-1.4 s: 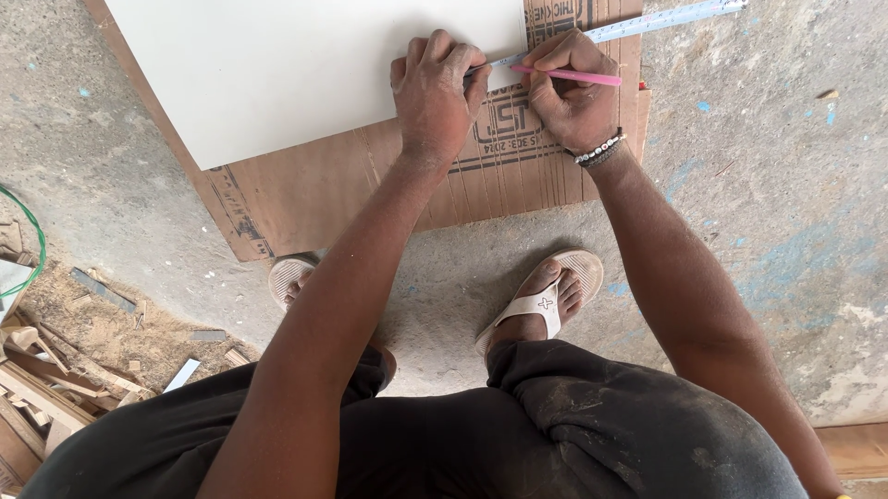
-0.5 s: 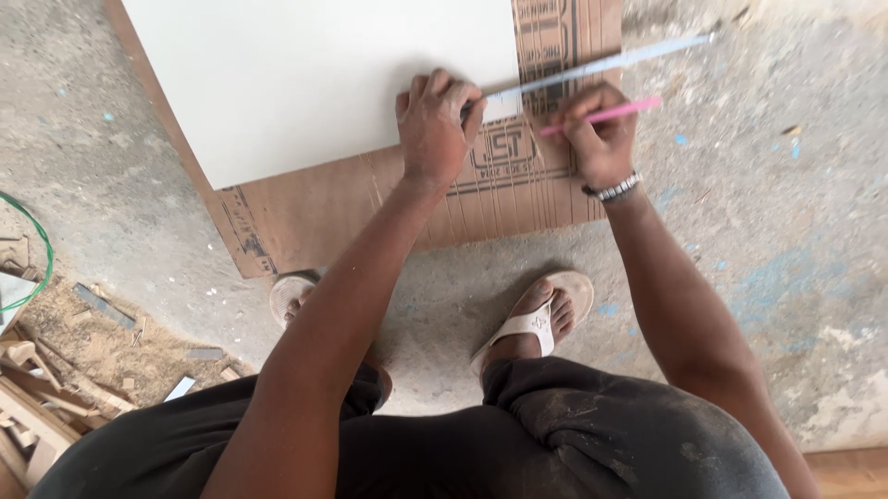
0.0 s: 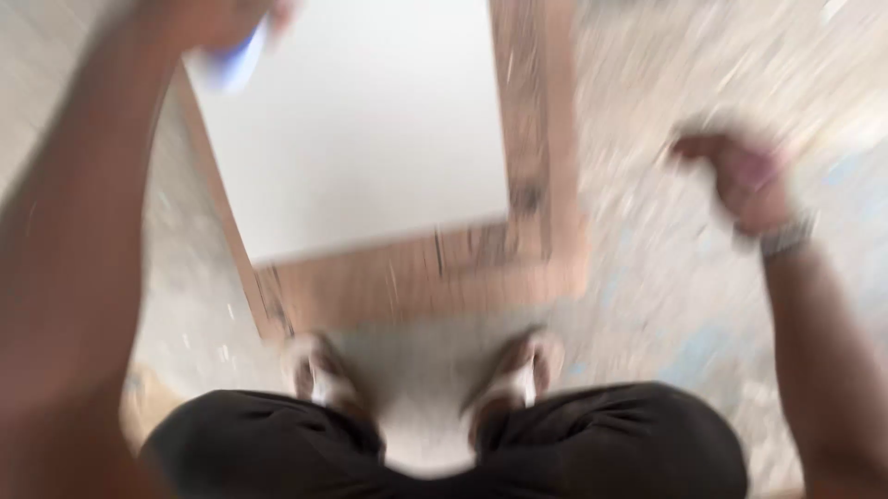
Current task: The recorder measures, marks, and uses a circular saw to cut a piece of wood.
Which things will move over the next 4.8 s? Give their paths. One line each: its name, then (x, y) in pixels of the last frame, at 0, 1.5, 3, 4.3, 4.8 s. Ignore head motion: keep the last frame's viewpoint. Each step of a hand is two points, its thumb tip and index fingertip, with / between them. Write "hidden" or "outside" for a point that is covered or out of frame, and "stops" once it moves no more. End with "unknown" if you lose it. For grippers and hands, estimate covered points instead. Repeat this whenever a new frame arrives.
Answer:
blue tape measure: (233, 58) hidden outside outside outside
pink pencil: (749, 166) hidden outside outside outside

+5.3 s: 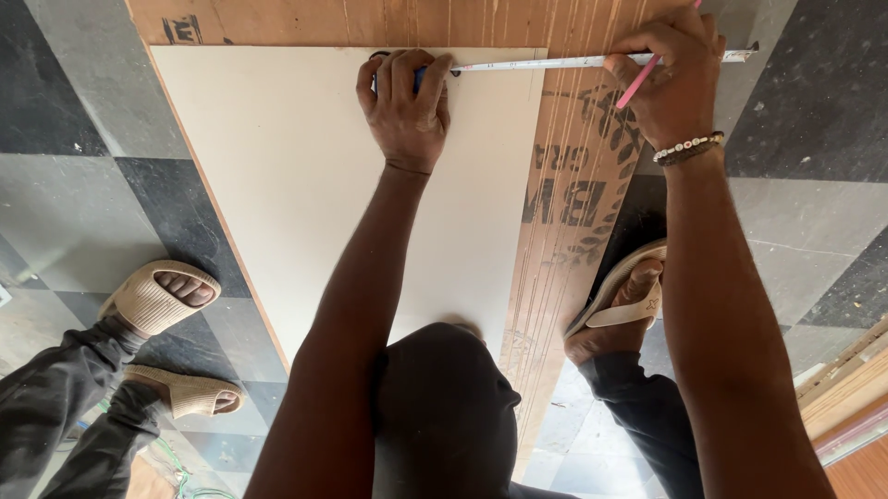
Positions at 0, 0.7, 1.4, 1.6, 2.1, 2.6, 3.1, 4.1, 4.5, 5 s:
blue tape measure: (408, 78) (410, 76) (408, 77) (408, 78) (407, 78) (407, 78) (408, 76) (407, 66) (444, 362) hidden
pink pencil: (649, 67) (595, 115) (580, 97) (571, 102) (571, 99) (572, 99) (610, 121) (633, 142) (728, 374) outside
left hand: (440, 64)/(446, 55) (442, 64)/(447, 56) (442, 63)/(445, 58) (440, 64)/(444, 55) (438, 63)/(444, 54) (439, 62)/(445, 55) (439, 62)/(446, 55) (436, 60)/(441, 53) (488, 355)/(437, 290) outside
right hand: (611, 71)/(623, 62) (578, 94)/(566, 98) (543, 75)/(553, 81) (538, 80)/(547, 86) (536, 77)/(547, 83) (538, 75)/(547, 85) (579, 103)/(579, 116) (608, 142)/(598, 148) (692, 376)/(695, 381) outside

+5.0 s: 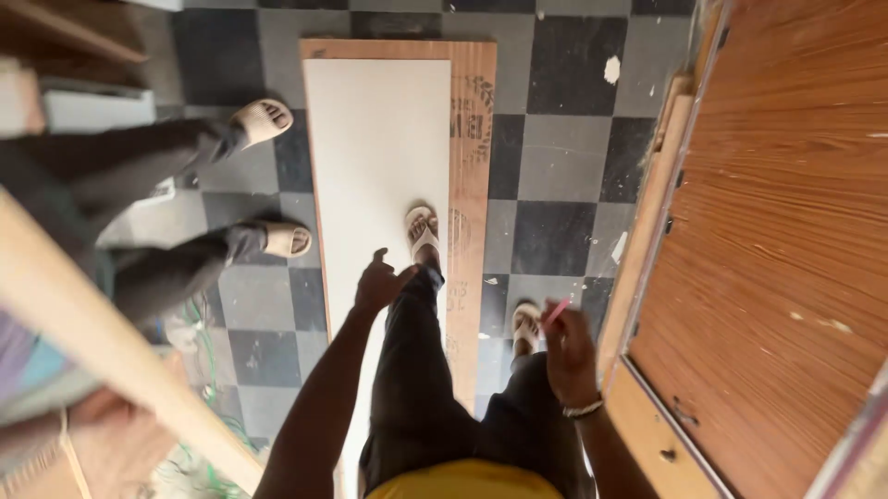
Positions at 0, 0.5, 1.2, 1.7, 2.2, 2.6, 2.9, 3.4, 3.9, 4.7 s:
long plywood strip: (118, 347) (118, 347) (118, 347) (118, 347) (118, 347) (118, 347) (118, 347) (118, 347) (118, 347) outside
left hand: (415, 272)/(384, 257) outside outside outside outside outside outside outside outside outside
right hand: (553, 326)/(554, 311) outside outside outside outside outside outside outside outside outside

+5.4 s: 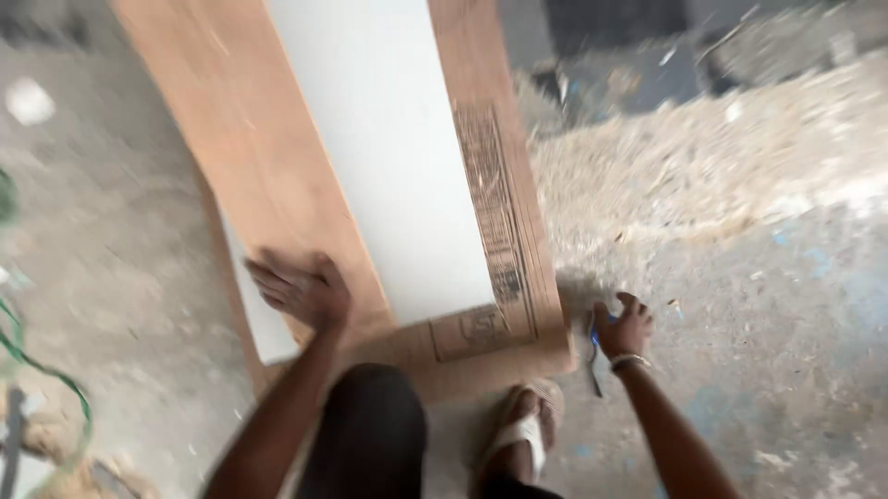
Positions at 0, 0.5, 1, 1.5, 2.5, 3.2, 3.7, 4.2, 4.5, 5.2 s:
green circular saw with wooden base plate: outside outside outside outside (404, 274) (548, 397) (611, 451) (615, 465) (598, 436) (565, 432)
long plywood strip: (257, 159) (277, 140) stops
left hand: (323, 248)/(260, 247) (225, 338)/(180, 346) (89, 409)/(58, 444) (106, 401)/(76, 431) (105, 404)/(59, 428) unknown
right hand: (596, 302)/(619, 293) (494, 414)/(489, 386) (72, 392)/(68, 367) outside (384, 345)/(402, 328) unknown

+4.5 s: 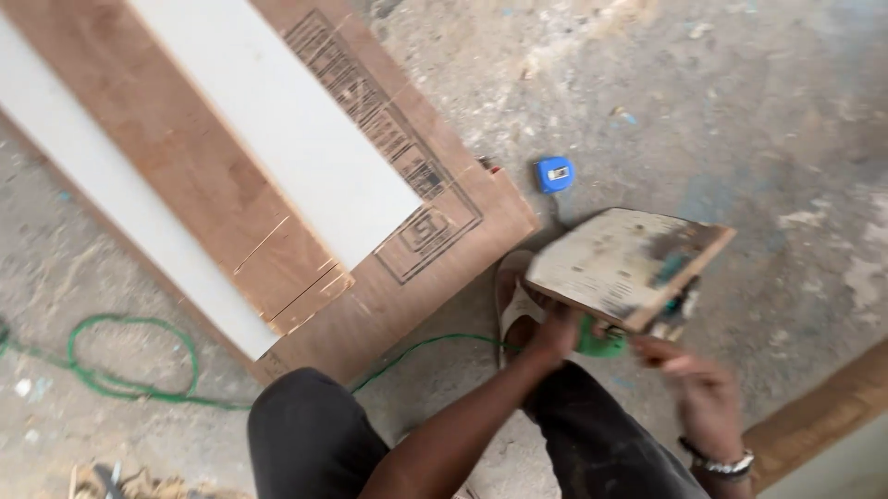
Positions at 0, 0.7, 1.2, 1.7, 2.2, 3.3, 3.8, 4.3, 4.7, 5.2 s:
green circular saw with wooden base plate: (624, 280) (587, 290) (547, 282) (550, 277) (543, 272) (536, 265) (540, 267) stops
left hand: (580, 298)/(587, 303) (511, 291)/(525, 307) (463, 296)/(485, 310) (462, 292)/(490, 311) (489, 315)/(491, 309) (480, 306)/(483, 296) stops
right hand: (688, 357)/(668, 344) (766, 263)/(694, 235) (665, 214)/(649, 219) (577, 260)/(586, 208) (562, 287)/(571, 206) (590, 199)/(585, 171) (584, 197)/(587, 174) (587, 197)/(591, 170) stops

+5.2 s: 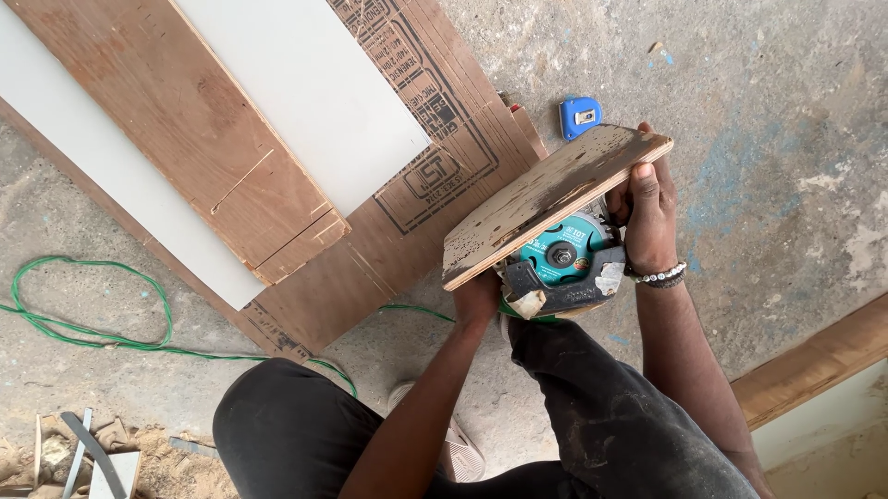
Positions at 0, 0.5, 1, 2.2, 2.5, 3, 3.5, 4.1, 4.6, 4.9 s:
green circular saw with wooden base plate: (555, 227) (555, 226) (555, 221) (585, 209) (586, 141) (653, 67) (652, 80) (632, 69) stops
long plywood strip: (187, 132) (187, 132) (187, 132) (187, 132) (187, 132) (187, 132) (187, 132) (187, 132) (161, 176) (164, 179)
left hand: (489, 266)/(491, 260) (489, 266)/(491, 263) (487, 259)/(491, 256) (535, 263)/(534, 255) (598, 194)/(570, 186) (671, 132)/(636, 104) (673, 158)/(638, 127) (434, 320)/(417, 318) (262, 272)/(240, 265) (266, 270)/(254, 265)
right hand: (647, 163)/(641, 126) (681, 202)/(635, 146) (674, 240)/(621, 195) (718, 218)/(649, 188) (702, 174)/(641, 158) (729, 114)/(698, 90) (728, 122)/(693, 101) (712, 163)/(683, 154) (412, 225)/(424, 224) (342, 210)/(354, 198)

